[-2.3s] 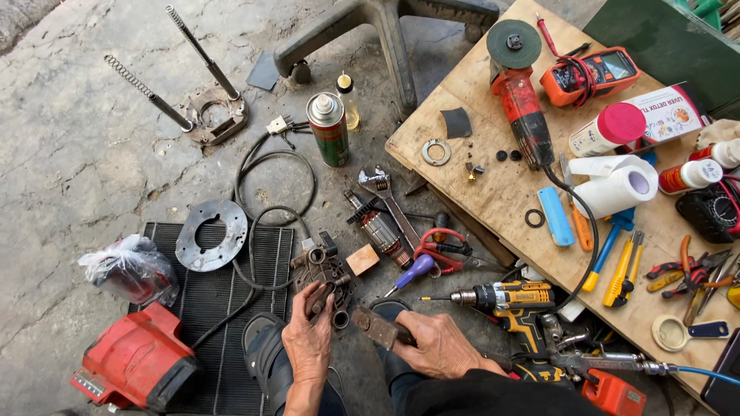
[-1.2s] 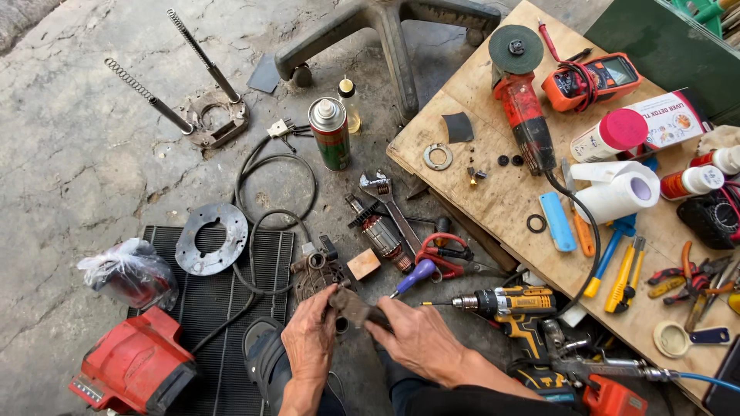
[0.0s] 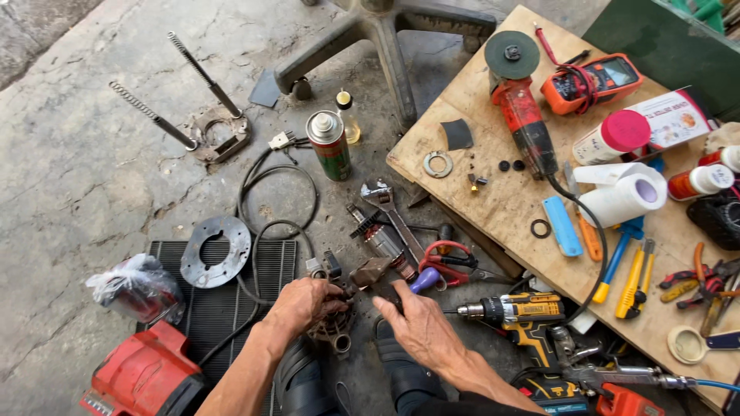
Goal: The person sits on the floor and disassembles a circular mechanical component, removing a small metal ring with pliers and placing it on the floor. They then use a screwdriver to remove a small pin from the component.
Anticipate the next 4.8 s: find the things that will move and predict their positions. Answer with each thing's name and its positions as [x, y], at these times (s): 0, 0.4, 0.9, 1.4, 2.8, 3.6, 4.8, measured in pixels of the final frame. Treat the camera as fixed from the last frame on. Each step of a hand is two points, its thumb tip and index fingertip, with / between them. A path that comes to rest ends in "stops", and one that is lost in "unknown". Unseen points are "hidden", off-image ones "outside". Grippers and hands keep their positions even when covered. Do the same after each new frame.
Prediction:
rusty hammer: [382, 281] [389, 289] [377, 305] [373, 317] [337, 297] [364, 320] [385, 349]
metal punch rod: hidden hidden hidden hidden [322, 304] hidden [348, 322]
left hand: [342, 305]/[341, 297] [343, 308]/[342, 295] [339, 314]/[338, 306] [337, 314]/[337, 305] [331, 309]/[326, 309] [338, 318]/[337, 306] [346, 322]/[342, 318]
right hand: [376, 300]/[382, 287] [378, 310]/[385, 305] [376, 323]/[382, 305] [375, 332]/[384, 324] [340, 317]/[354, 298] [365, 334]/[383, 323] [394, 363]/[407, 357]

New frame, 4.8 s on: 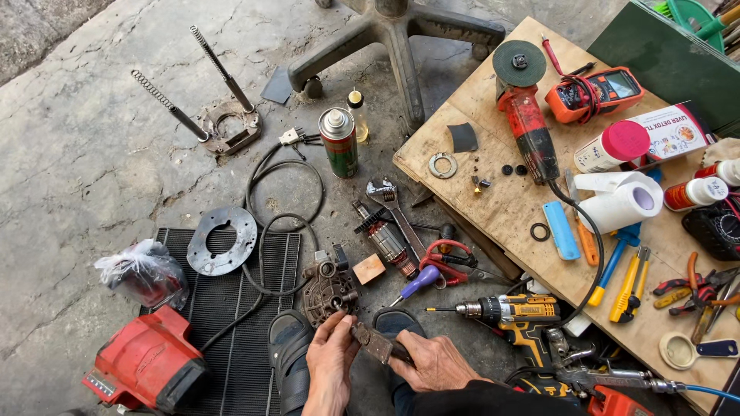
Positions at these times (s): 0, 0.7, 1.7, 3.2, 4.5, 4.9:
rusty hammer: [384, 346] [378, 353] [383, 341] [404, 310] [398, 277] [351, 264]
metal punch rod: [349, 318] [346, 329] [345, 309] [347, 305] [333, 268] [329, 268]
left hand: [347, 318]/[343, 314] [345, 318]/[340, 314] [340, 299]/[344, 300] [339, 297]/[342, 283] [339, 282]/[330, 270] [340, 283]/[334, 275]
right hand: [393, 360]/[405, 355] [388, 364]/[404, 355] [392, 348]/[402, 337] [397, 326]/[406, 312] [393, 293]/[397, 275] [355, 279]/[370, 273]

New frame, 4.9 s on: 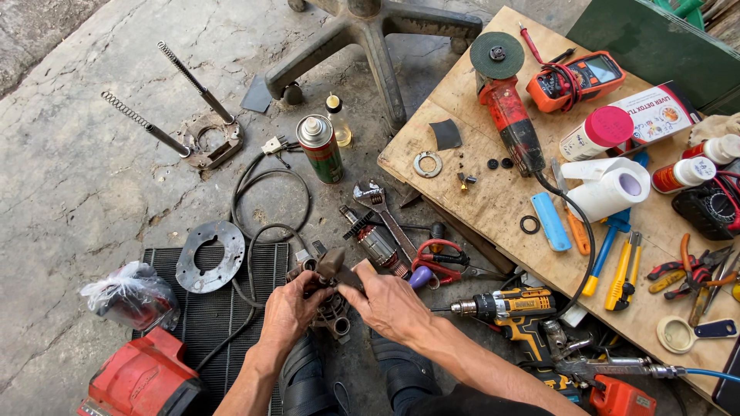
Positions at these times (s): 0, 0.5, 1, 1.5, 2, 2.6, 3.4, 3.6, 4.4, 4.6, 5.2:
rusty hammer: [341, 273] [407, 309] hidden hidden hidden [459, 383] stops
round cast metal motor housing: [327, 299] [327, 299] [290, 291] [314, 265] [325, 261] [311, 272] stops
metal punch rod: [314, 281] [292, 274] [314, 330] stops
ball bearing ring: hidden hidden hidden [282, 307] [302, 306] [273, 342] [309, 360] [308, 353] [310, 363] [317, 351] [317, 347]
left hand: [331, 293]/[324, 284] [317, 267]/[311, 261] [298, 312]/[269, 323] [334, 289]/[313, 263] [321, 314]/[305, 300] [273, 340]/[292, 325] [322, 352]/[319, 348] [317, 351]/[314, 345] [322, 353]/[319, 341] [310, 351]/[321, 328] [322, 357]/[339, 341]
right hand: [343, 290]/[358, 282] [409, 319]/[417, 310] unknown

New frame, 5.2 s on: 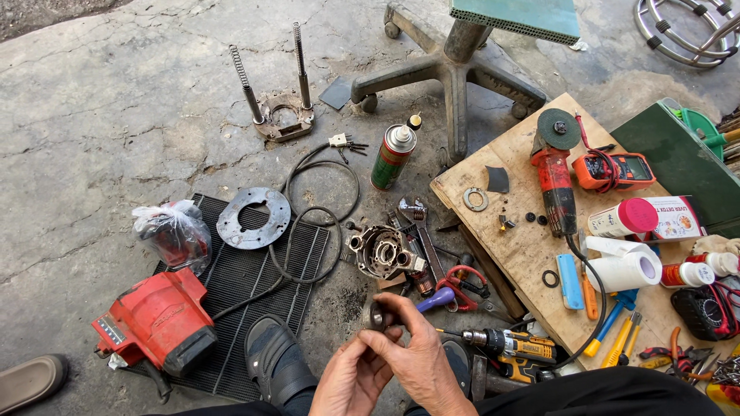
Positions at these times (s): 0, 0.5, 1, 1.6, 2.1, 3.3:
ball bearing ring: [376, 315] [375, 318] [367, 286] [387, 358] [379, 361] [366, 334]
left hand: [369, 329]/[384, 320] [362, 324]/[363, 312] [235, 305]/[269, 287] [258, 298]/[264, 282] [275, 297]/[279, 282] [282, 301]/[279, 285]
right hand: [366, 334]/[374, 299] [367, 336]/[374, 302] [354, 308]/[377, 271] [377, 366]/[385, 331] [380, 356]/[380, 348] [372, 356]/[371, 316]

